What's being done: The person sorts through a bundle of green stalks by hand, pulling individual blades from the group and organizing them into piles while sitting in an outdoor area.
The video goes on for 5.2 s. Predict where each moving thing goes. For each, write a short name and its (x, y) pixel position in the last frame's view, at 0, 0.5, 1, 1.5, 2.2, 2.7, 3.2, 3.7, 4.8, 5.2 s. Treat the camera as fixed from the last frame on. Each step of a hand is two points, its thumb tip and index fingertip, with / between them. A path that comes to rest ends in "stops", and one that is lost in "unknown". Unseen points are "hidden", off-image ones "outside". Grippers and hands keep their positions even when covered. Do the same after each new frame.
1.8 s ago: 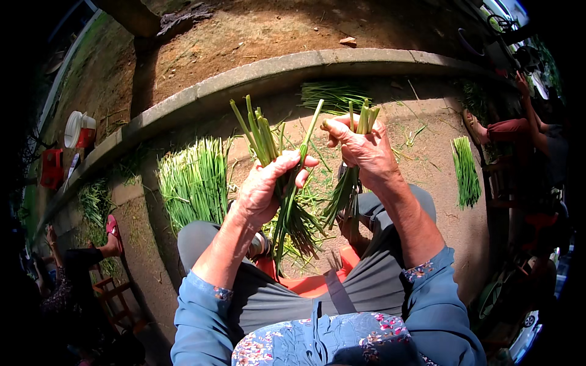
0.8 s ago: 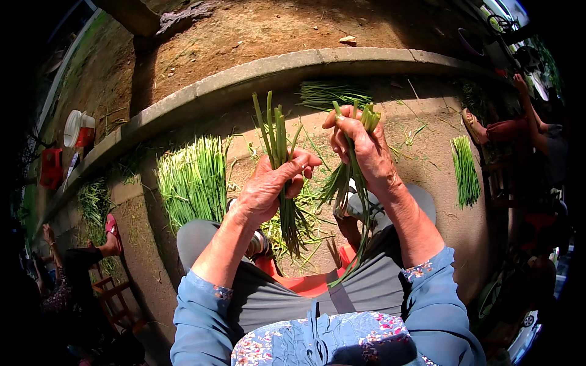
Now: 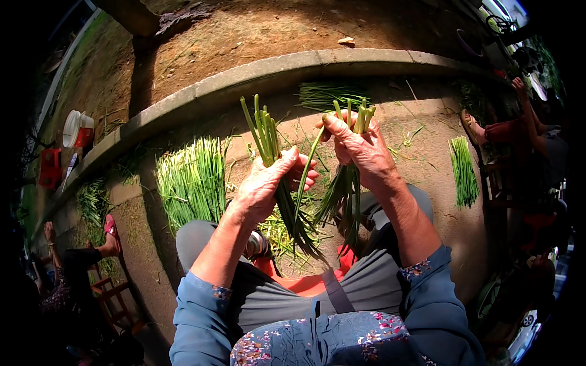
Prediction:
bunch of green stalks: (275, 172) (275, 170) (266, 166) (268, 167) (268, 167) (262, 167) (234, 162) (248, 165) (272, 170) (282, 177)
bunch of green stalks: (349, 163) (351, 161) (345, 163) (344, 164) (346, 163) (372, 153) (395, 145) (339, 166) (337, 162) (333, 165)
left hand: (295, 149)/(307, 161) (304, 161)/(310, 166) (297, 152)/(300, 155) (303, 158)/(301, 158) (302, 158)/(301, 160) (297, 157)/(295, 162) (261, 146)/(265, 149) (270, 146)/(280, 152) (296, 153)/(305, 166) (303, 160)/(310, 186)
right hand: (328, 120)/(322, 128) (333, 113)/(323, 122) (328, 120)/(318, 129) (312, 142)/(315, 141) (320, 143)/(323, 142) (353, 120)/(353, 121) (381, 105)/(384, 111) (304, 147)/(313, 155) (320, 119)/(307, 133) (316, 125)/(308, 141)

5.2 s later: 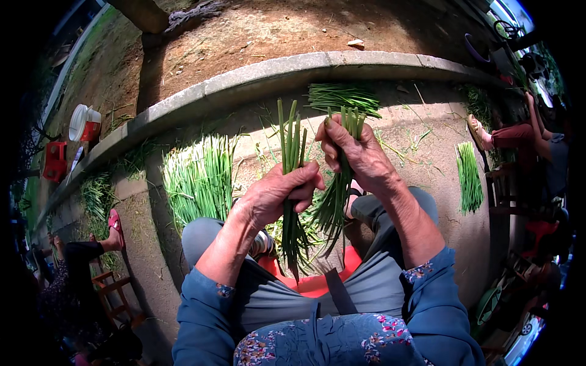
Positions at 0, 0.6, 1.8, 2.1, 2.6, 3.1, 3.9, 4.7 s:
bunch of green stalks: (291, 176) (287, 174) (283, 169) (282, 169) (283, 169) (288, 172) (282, 167) (286, 172)
bunch of green stalks: (342, 165) (349, 169) (358, 165) (358, 163) (350, 165) (348, 166) (359, 161) (347, 169)
left hand: (313, 159)/(319, 185) (303, 150)/(325, 171) (307, 157)/(313, 165) (308, 159)/(313, 169) (305, 152)/(315, 165) (309, 159)/(321, 174) (304, 149)/(307, 170) (289, 137)/(302, 158)
right hand: (327, 125)/(318, 140) (319, 136)/(317, 144) (330, 132)/(327, 135) (333, 132)/(329, 136) (326, 131)/(318, 128) (331, 123)/(319, 132) (356, 111)/(340, 123) (337, 111)/(320, 120)

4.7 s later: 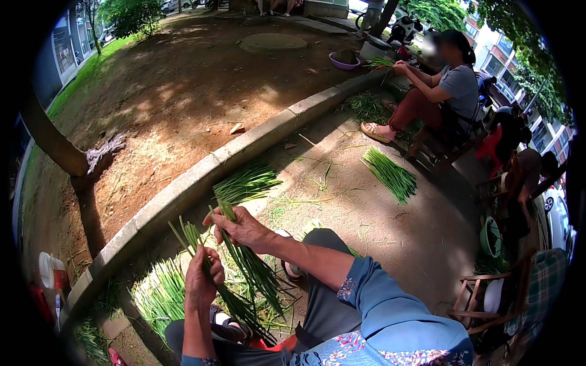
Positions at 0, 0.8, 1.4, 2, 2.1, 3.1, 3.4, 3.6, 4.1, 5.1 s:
right hand: (211, 215)/(207, 225) (214, 212)/(212, 224) (213, 214)/(212, 227) (210, 218)/(211, 233) (209, 219)/(211, 232) (205, 239)/(212, 239) stops

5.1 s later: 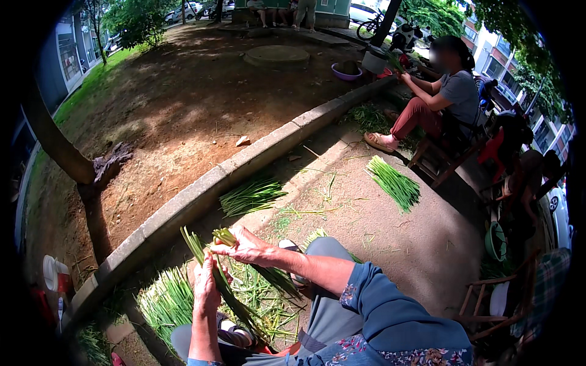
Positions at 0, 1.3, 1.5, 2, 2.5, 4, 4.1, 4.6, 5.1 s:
bunch of green stalks: (251, 259) (251, 261) (253, 258) (255, 254) (255, 256) (255, 243) (256, 243) (262, 239) (256, 246)
left hand: (206, 254)/(216, 264) (208, 255)/(218, 260) (209, 255)/(221, 261) (216, 255)/(229, 258) (218, 258)/(226, 262) (223, 258)/(228, 256) (225, 258)/(228, 256) (226, 259)/(226, 256) (222, 256)/(231, 256)
right hand: (213, 251)/(223, 250) (212, 249)/(220, 252) (215, 244)/(221, 247) (216, 237)/(220, 240) (215, 240)/(220, 244) (227, 232)/(226, 225) (227, 229)/(226, 222) (234, 219)/(233, 221) (226, 224)/(229, 225)

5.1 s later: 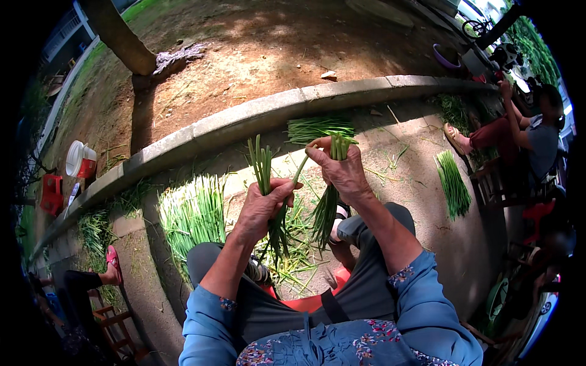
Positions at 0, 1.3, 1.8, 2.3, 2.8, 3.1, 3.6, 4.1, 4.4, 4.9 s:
bunch of green stalks: (266, 192) (278, 192) (283, 192) (276, 191) stops
left hand: (292, 181)/(299, 185) (299, 181)/(306, 188) (296, 178)/(310, 194) (286, 173)/(297, 186) (292, 174)/(307, 187) (289, 174)/(301, 187) stops
right hand: (310, 148)/(312, 151) (320, 142)/(319, 168) (301, 164)/(302, 161) (322, 142)/(317, 145) (323, 142)/(319, 151) (325, 139)/(319, 147) (300, 168)/(299, 168) (302, 170)/(309, 173) (302, 171)/(310, 173) (309, 152)/(307, 151)

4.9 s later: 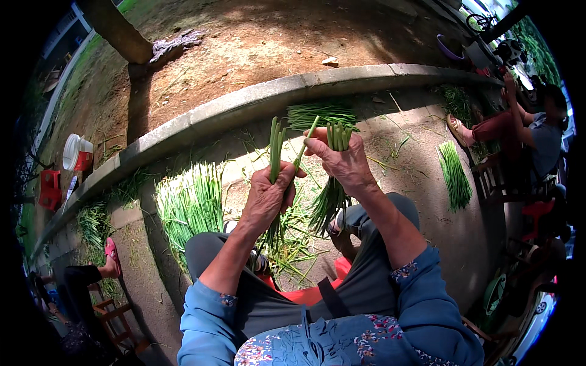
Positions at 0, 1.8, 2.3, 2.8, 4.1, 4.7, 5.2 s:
bunch of green stalks: (274, 180) (273, 182) (275, 184) (273, 183) (282, 186) (285, 189) (278, 187)
bunch of green stalks: (336, 174) (341, 173) (341, 173) (338, 174) (327, 182) (331, 182) (336, 179)
left hand: (292, 165)/(302, 177) (286, 162)/(301, 178) (297, 168)/(310, 182) (298, 169)/(306, 181) (306, 175)/(315, 183) (308, 180)/(317, 189) (287, 161)/(309, 180)
right hand: (309, 139)/(307, 138) (326, 130)/(318, 132) (322, 132)/(310, 133) (319, 134)/(307, 137) (311, 142)/(306, 150) (300, 156)/(300, 156) (318, 137)/(312, 142)

